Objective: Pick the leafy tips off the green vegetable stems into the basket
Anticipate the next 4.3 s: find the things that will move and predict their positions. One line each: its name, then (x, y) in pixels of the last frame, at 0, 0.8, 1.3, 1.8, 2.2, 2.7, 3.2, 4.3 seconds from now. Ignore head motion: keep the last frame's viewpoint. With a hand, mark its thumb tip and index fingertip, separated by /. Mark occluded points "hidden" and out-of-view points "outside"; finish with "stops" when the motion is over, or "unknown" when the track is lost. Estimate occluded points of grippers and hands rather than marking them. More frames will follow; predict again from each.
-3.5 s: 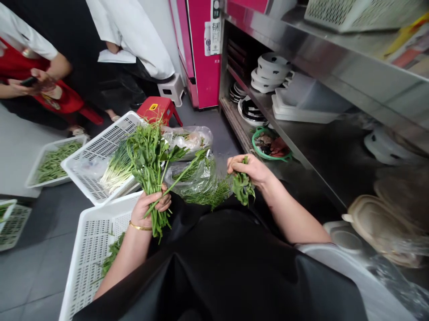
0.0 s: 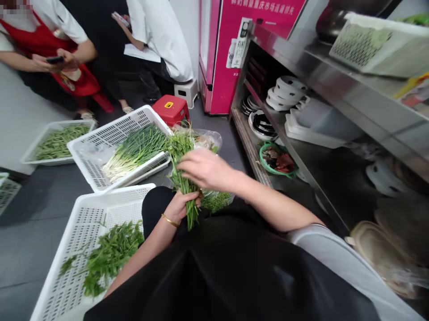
bunch of green vegetable stems: hidden (216, 168) (213, 167) (200, 170) (204, 166) (198, 172) (197, 169) (205, 169)
handful of leafy tips: hidden hidden (255, 173) (270, 165) (285, 155) (247, 172) hidden (249, 200)
right hand: (178, 182)/(174, 175) (225, 194)/(227, 196) (250, 175)/(251, 178) (242, 186)/(240, 186) (270, 161)/(260, 155) (240, 174)/(242, 178) (241, 177)/(239, 173) (226, 179)/(225, 182)

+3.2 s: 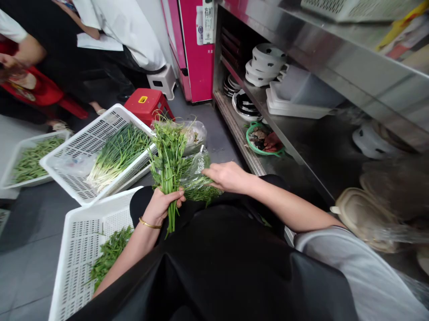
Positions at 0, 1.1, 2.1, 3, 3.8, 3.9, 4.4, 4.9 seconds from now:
bunch of green vegetable stems: (170, 169) (178, 169) (181, 160) (173, 170) (170, 169) (171, 169) (177, 169) (174, 171)
handful of leafy tips: hidden (228, 192) (213, 192) (229, 165) (263, 182) (251, 178) (219, 186) (227, 186)
left hand: (184, 193)/(183, 193) (191, 191)/(195, 185) (193, 185)/(196, 177) (189, 190)/(188, 186) (184, 193)/(182, 192) (185, 193)/(183, 192) (192, 194)/(191, 191) (187, 197)/(187, 194)
right hand: (216, 171)/(215, 167) (200, 175)/(203, 178) (183, 170)/(189, 172) (232, 161)/(221, 155) (237, 168)/(228, 160) (228, 165)/(219, 159) (200, 159)/(204, 162) (214, 157)/(220, 161)

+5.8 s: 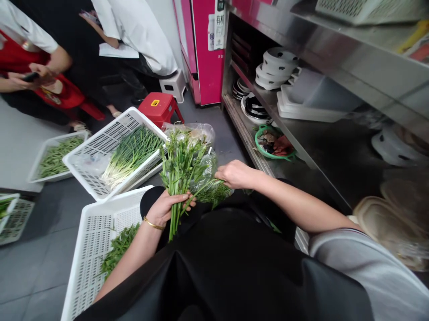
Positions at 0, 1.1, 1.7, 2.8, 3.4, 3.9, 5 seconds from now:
bunch of green vegetable stems: (180, 174) (180, 173) (182, 173) (193, 175) (184, 174) (181, 176) (191, 170)
handful of leafy tips: hidden (244, 190) (231, 195) hidden (252, 197) (257, 183) (229, 205)
left hand: (189, 198)/(190, 195) (192, 192)/(191, 192) (195, 195)/(194, 191) (201, 197)/(202, 195) (196, 198)/(194, 196) (193, 198)/(190, 197) (204, 194)/(200, 194)
right hand: (221, 179)/(220, 179) (226, 169)/(228, 176) (217, 173)/(223, 179) (222, 173)/(220, 171) (223, 198)/(231, 196) (241, 158)/(243, 168) (205, 197)/(207, 199)

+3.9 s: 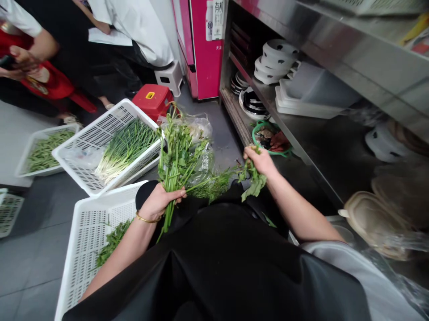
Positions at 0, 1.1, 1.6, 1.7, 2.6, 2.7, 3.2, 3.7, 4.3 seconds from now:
bunch of green vegetable stems: (176, 169) (187, 163) (193, 163) (192, 162) (174, 165) (172, 168) (192, 166) (188, 167) (181, 169)
handful of leafy tips: (253, 177) (226, 199) (224, 181) (225, 182) (236, 191) (237, 192) (241, 188) (246, 183) (242, 181)
left hand: (189, 191)/(186, 191) (200, 187)/(196, 187) (204, 183)/(202, 182) (203, 185)/(201, 183) (186, 189)/(185, 186) (186, 190)/(184, 189) (200, 190)/(196, 192) (201, 188)/(199, 189) (193, 192)/(195, 183)
right hand: (239, 151)/(240, 161) (201, 191)/(203, 193) (223, 173)/(221, 170) (221, 171)/(218, 172) (220, 176)/(220, 177) (221, 178)/(224, 181) (203, 189)/(204, 190) (234, 166)/(237, 173) (229, 170)/(229, 169)

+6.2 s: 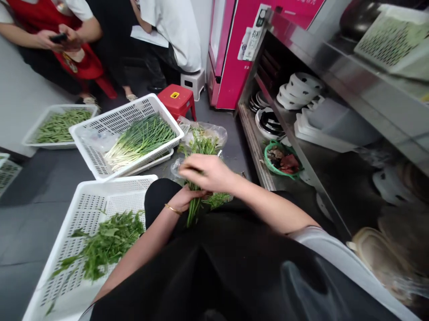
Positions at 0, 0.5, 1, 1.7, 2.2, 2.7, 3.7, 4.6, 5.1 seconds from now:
bunch of green vegetable stems: hidden (225, 162) (216, 160) (207, 161) (204, 159) (208, 159) (216, 167) (215, 173) (214, 171)
right hand: (179, 175)/(177, 174) (234, 177)/(234, 180) (278, 171)/(272, 168) (275, 179)/(272, 174) (304, 177)/(309, 171) (267, 168)/(261, 163) (249, 167)/(248, 167) (230, 167)/(237, 173) (239, 182)/(235, 184)

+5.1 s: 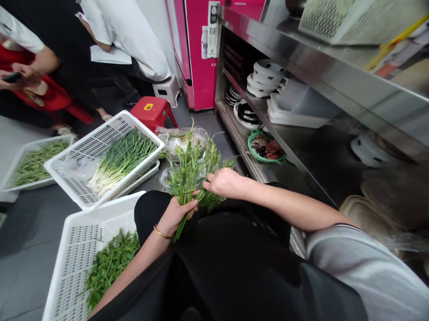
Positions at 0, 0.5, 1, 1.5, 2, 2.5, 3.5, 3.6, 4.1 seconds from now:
bunch of green vegetable stems: (190, 178) (193, 182) (194, 184) (194, 182) (195, 183) (195, 186) (198, 187) stops
left hand: (199, 200)/(200, 191) (198, 203)/(198, 194) (200, 211)/(204, 202) (197, 205)/(201, 192) (197, 201)/(203, 193) (201, 205)/(204, 200) (202, 206)/(198, 216) (201, 206)/(201, 211) (196, 206)/(199, 204)
right hand: (213, 185)/(211, 186) (232, 150)/(228, 152) (213, 171)/(212, 172) (235, 146)/(238, 150) (212, 175)/(212, 174) (212, 179)/(212, 177) (219, 187)/(216, 186) (218, 188)/(216, 188) (277, 120)/(280, 123)

